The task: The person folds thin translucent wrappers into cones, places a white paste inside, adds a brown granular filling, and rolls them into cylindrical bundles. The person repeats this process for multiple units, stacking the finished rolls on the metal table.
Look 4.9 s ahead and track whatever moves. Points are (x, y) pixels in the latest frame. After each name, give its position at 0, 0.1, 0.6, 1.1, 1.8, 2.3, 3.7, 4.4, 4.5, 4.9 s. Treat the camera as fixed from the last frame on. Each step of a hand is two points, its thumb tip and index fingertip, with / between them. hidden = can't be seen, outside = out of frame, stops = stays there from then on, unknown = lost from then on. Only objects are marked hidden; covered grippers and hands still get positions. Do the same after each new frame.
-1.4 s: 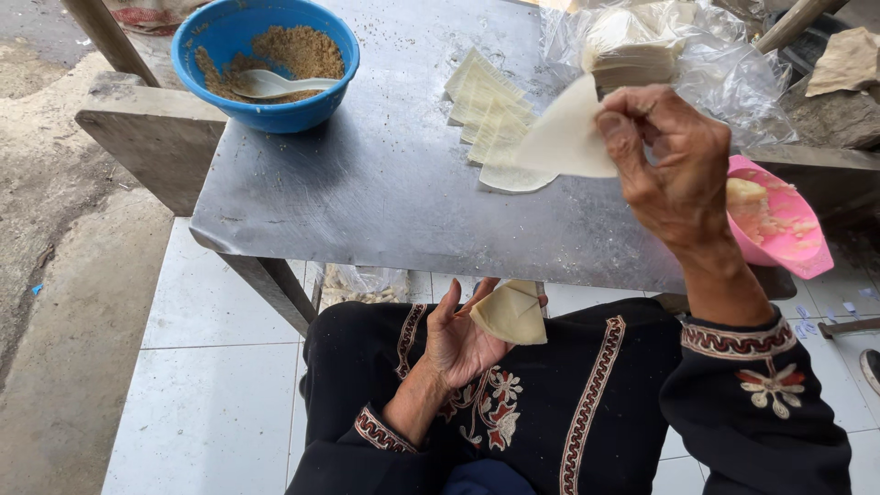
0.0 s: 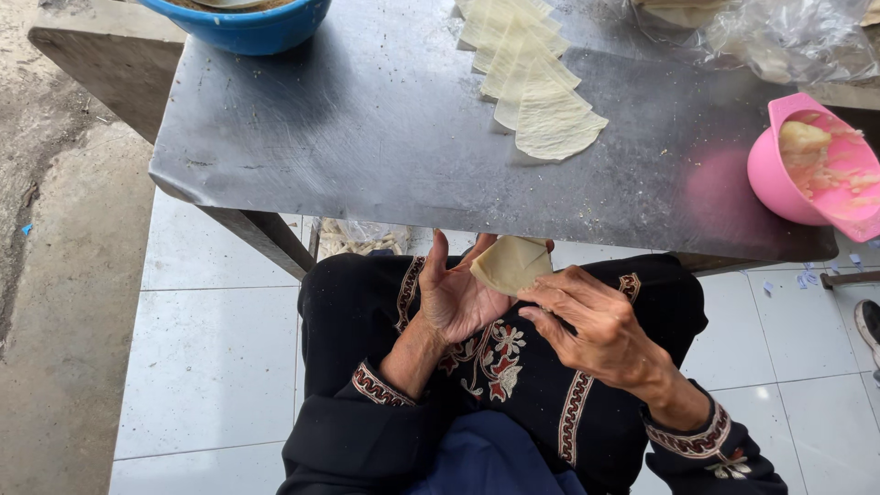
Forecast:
stack of wedge-shaped wrappers: (512, 265) (512, 268) (520, 269) (528, 277) (539, 300) (533, 293) (536, 296) (527, 276) (528, 272) (528, 268)
thin translucent wrapper: hidden hidden hidden (536, 275) (567, 281) (540, 290) (561, 135) (564, 147) stops
left hand: (431, 233)/(509, 227) (432, 234)/(513, 229) (439, 235)/(508, 234) (470, 244)/(527, 236) (535, 277)/(553, 272) (520, 253)/(550, 270) (529, 255)/(561, 265) (498, 239)/(543, 245) (499, 238)/(546, 246) (492, 234)/(546, 241)
right hand: (525, 317)/(527, 292) (516, 308)/(521, 281) (534, 285)/(543, 259) (556, 263)/(560, 253) (599, 251)/(598, 249) (537, 299)/(542, 282) (588, 168)/(581, 150) (565, 301)/(559, 283) (535, 300)/(539, 278) (525, 290)/(535, 269)

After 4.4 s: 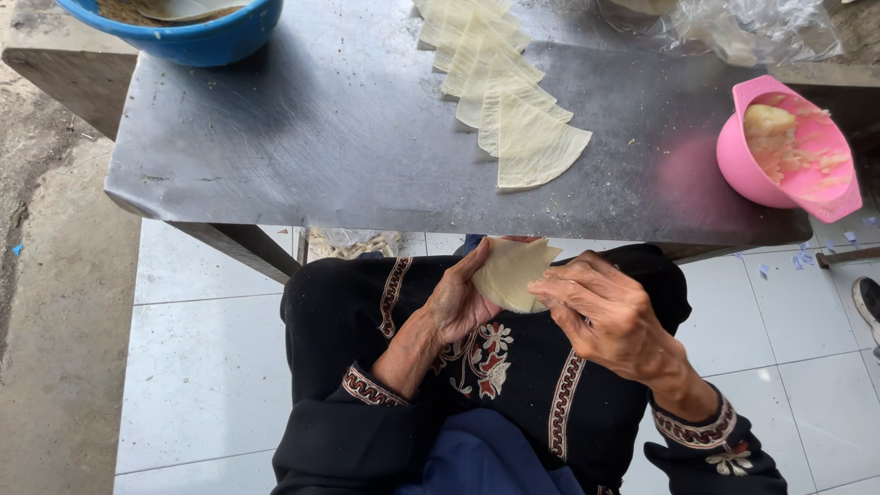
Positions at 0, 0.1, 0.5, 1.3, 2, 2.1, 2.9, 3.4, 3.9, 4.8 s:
thin translucent wrapper: hidden hidden hidden (529, 287) (569, 287) (595, 290) (547, 138) (558, 168) (552, 173) (552, 173)
left hand: (482, 237)/(527, 242) (483, 236)/(531, 242) (476, 233)/(531, 237) (506, 249)/(544, 243) (507, 243)/(546, 239) (507, 243)/(546, 238) (487, 240)/(522, 233) (490, 240)/(524, 233) (482, 234)/(523, 234) (463, 231)/(520, 224)
right hand: (548, 299)/(541, 281) (520, 298)/(522, 276) (511, 288)/(520, 266) (532, 287)/(531, 284) (597, 298)/(594, 291) (633, 297)/(624, 286) (581, 163)/(570, 152) (583, 205)/(576, 189) (573, 293)/(566, 280) (515, 288)/(521, 272)

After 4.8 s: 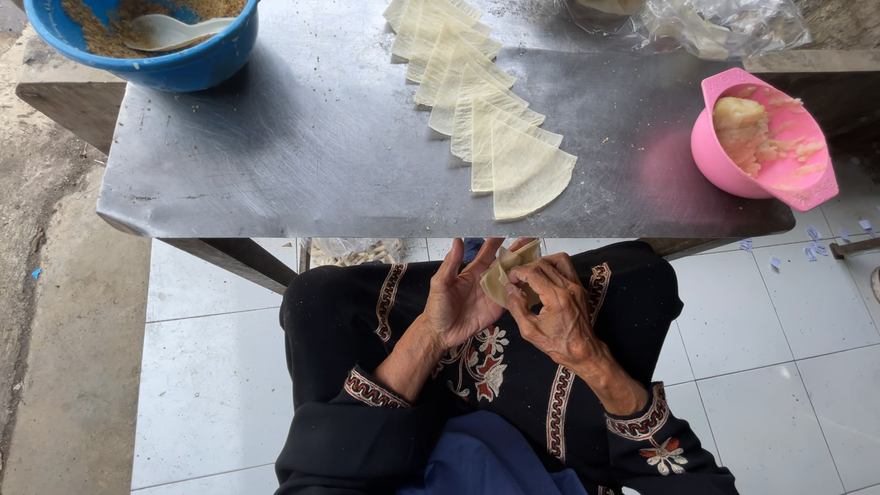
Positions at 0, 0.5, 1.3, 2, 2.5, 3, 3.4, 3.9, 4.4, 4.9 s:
stack of wedge-shaped wrappers: (507, 274) (507, 283) (519, 283) (520, 285) (518, 284) (514, 286) (460, 294) (178, 223) (259, 164) (280, 156)
thin translucent wrapper: hidden (518, 296) (600, 296) (541, 194) (544, 196) (544, 203) (558, 191) stops
left hand: (452, 241)/(509, 232) (501, 272)/(517, 234) (498, 270)/(512, 233) (501, 270)/(513, 234) (500, 270)/(511, 236) (495, 266)/(505, 239) (447, 291)/(449, 242) (191, 192)/(164, 107) (139, 145)/(100, 105) (122, 147)/(63, 97)
right hand: (507, 294)/(513, 278) (516, 294)/(517, 283) (647, 269)/(639, 254) (572, 215)/(561, 198) (573, 227)/(567, 207) (571, 243)/(570, 208) (641, 253)/(658, 207) (635, 253)/(637, 210) (777, 199)/(767, 157) (708, 251)/(714, 174)

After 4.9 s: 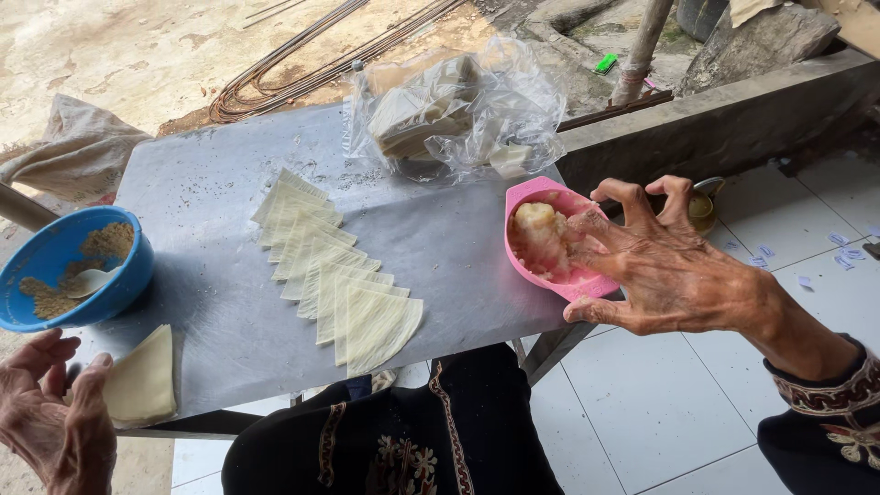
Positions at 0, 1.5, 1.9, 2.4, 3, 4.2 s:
pink bowl of white paste: (562, 239) (579, 228) (576, 227) (586, 231) (565, 238) (565, 238)
left hand: (102, 364)/(60, 343) (411, 375)/(373, 320) (413, 374)/(378, 316) (412, 375)/(373, 314) (422, 376)/(385, 315) (431, 376)/(398, 312)
right hand: (573, 327)/(571, 251) (590, 302)/(596, 259) (580, 299)/(582, 266) (594, 292)/(602, 268) (570, 324)/(571, 267) (409, 303)/(390, 270)

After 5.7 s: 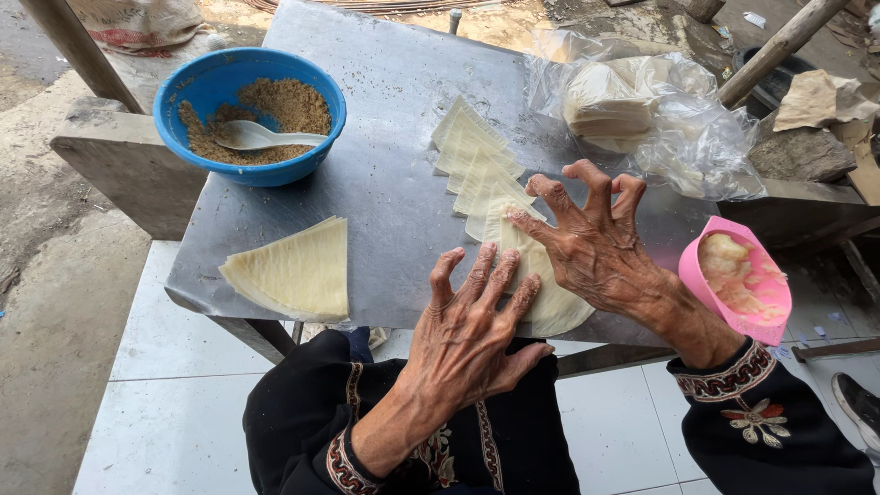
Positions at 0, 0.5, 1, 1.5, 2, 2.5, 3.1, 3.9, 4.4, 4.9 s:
left hand: (546, 354)/(529, 281) (544, 357)/(529, 284) (547, 371)/(532, 293) (546, 366)/(536, 294) (546, 368)/(539, 291) (545, 369)/(540, 291) (545, 371)/(541, 292) (541, 371)/(545, 291) (538, 368)/(543, 288) (536, 362)/(544, 286)
right hand: (555, 238)/(515, 217) (501, 208)/(511, 198) (490, 200)/(506, 169) (489, 184)/(502, 128) (484, 170)/(499, 122) (485, 155)/(509, 123) (475, 137)/(510, 117) (468, 115)/(504, 110) (483, 65)/(501, 83) (566, 154)/(545, 138)

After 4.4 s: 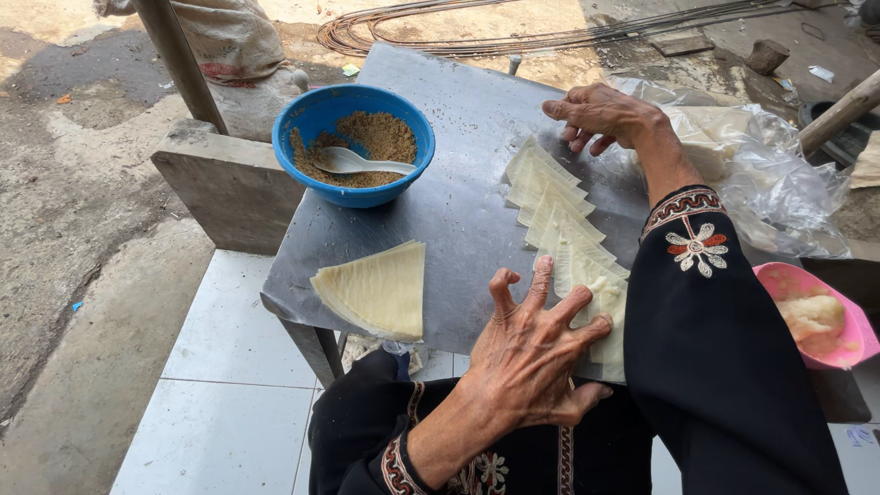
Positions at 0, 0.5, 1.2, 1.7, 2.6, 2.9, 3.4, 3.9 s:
pink bowl of white paste: (811, 316) (811, 316) (790, 314) (822, 325) stops
left hand: (593, 405)/(603, 324) (592, 398)/(603, 323) (592, 399)/(607, 331) (589, 396)/(608, 328) (589, 395)/(611, 329) (587, 396)/(611, 330) (584, 396)/(612, 329) (574, 397)/(607, 328)
right hand: (547, 106)/(561, 122) (632, 196)/(610, 179) (789, 374)/(787, 350) (650, 314)/(633, 292) (595, 272)/(596, 262) (566, 224)/(561, 212) (552, 214)/(566, 196) (534, 175)/(548, 140)

